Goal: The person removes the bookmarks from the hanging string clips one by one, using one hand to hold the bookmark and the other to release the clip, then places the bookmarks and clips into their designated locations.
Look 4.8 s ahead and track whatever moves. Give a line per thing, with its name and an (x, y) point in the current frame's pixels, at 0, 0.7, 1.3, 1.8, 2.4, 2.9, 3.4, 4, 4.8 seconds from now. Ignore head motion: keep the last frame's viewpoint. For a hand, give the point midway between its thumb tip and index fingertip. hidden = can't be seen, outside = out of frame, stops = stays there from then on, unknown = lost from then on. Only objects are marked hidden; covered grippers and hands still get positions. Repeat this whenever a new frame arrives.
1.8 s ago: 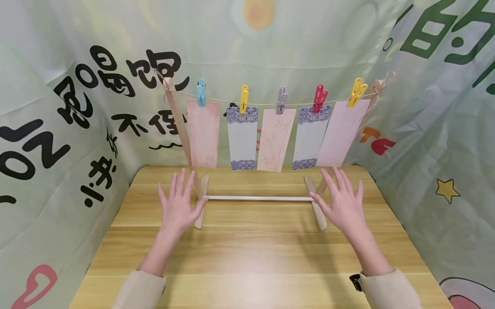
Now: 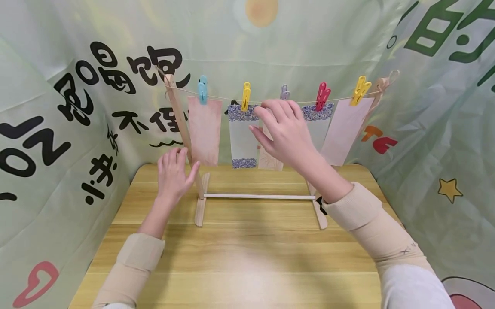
right hand: (258, 118) (228, 90) (208, 80) (204, 81) (202, 81) (201, 81) (202, 83) (203, 86) (208, 79)

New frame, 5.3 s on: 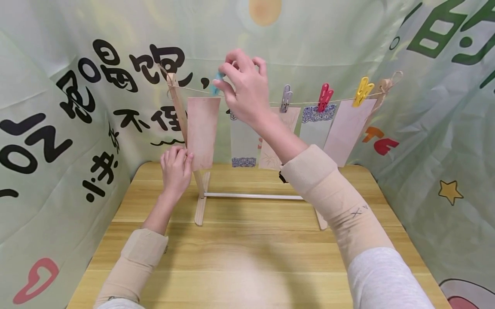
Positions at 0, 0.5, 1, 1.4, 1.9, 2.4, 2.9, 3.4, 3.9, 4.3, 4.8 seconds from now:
pink paper bookmark: (203, 133) (202, 135) (199, 140) (196, 146) (195, 156) (201, 170) (207, 184) (210, 196) (214, 206) (215, 214) (218, 223)
light blue clothespin: (217, 84) (228, 92) (243, 105) (256, 115) (266, 133) (277, 153) (285, 169) (288, 186) (290, 203) (291, 214) (292, 225)
left hand: (194, 154) (193, 156) (190, 161) (188, 165) (187, 177) (194, 190) (203, 204) (206, 216) (210, 224) (210, 230) (212, 238)
right hand: (220, 77) (232, 86) (245, 103) (258, 115) (268, 133) (278, 153) (287, 170) (289, 188) (290, 206) (291, 215) (293, 227)

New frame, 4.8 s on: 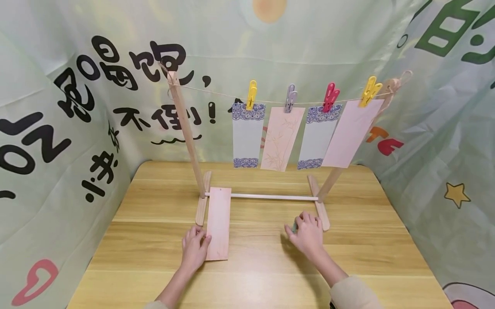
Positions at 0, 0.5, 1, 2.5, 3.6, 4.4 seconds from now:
light blue clothespin: (295, 227) (296, 234) (296, 237) (296, 243) hidden hidden
right hand: (295, 228) (297, 234) (298, 237) (299, 241) stops

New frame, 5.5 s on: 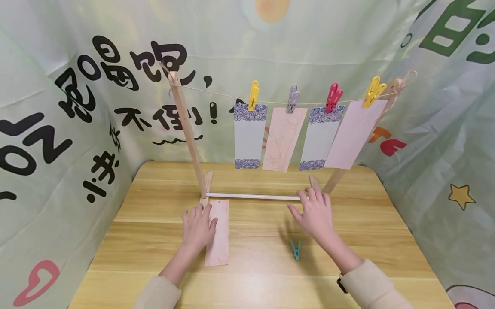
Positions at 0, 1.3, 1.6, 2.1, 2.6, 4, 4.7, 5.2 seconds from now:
left hand: (217, 213) (231, 172) (232, 167) (233, 159) (238, 154) (243, 157) (240, 158) (239, 159)
right hand: (299, 202) (295, 139) (296, 122) (281, 104) (268, 88) (256, 86) (257, 88) (258, 90)

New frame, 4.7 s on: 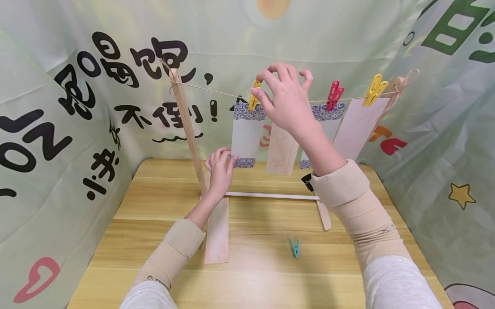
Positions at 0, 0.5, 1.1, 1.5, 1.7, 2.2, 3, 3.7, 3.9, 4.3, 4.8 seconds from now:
white bookmark with blue patterned ends: (247, 136) (246, 136) (246, 135) (245, 134) (245, 134) (245, 135) (248, 143) (245, 152) (244, 154) (241, 159) (239, 164)
yellow clothespin: (254, 95) (255, 97) (256, 92) (260, 87) (262, 85) (267, 84) (278, 97) (287, 122) (288, 129) (292, 141) (293, 153)
left hand: (240, 157) (239, 157) (238, 157) (238, 157) (237, 157) (238, 158) (240, 166) (238, 175) (237, 177) (234, 182) (232, 187)
right hand: (258, 85) (258, 87) (261, 80) (266, 75) (268, 73) (274, 74) (285, 92) (294, 118) (295, 126) (298, 139) (299, 152)

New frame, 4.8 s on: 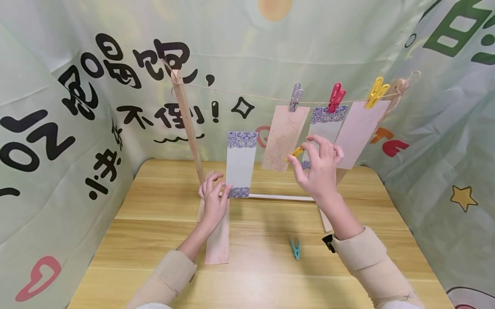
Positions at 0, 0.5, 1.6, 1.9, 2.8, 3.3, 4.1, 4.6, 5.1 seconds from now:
white bookmark with blue patterned ends: (241, 165) (238, 171) (235, 182) (234, 185) (231, 196) (230, 204) (227, 216) (226, 222) (225, 226)
yellow clothespin: (295, 154) (300, 168) (306, 190) (306, 196) (309, 209) (312, 217) (316, 229) (316, 235) (315, 239)
left hand: (233, 188) (232, 193) (230, 205) (229, 208) (227, 219) (227, 227) (224, 238) (222, 243) (222, 246)
right hand: (300, 153) (303, 168) (307, 191) (308, 196) (311, 209) (314, 217) (315, 229) (317, 236) (316, 240)

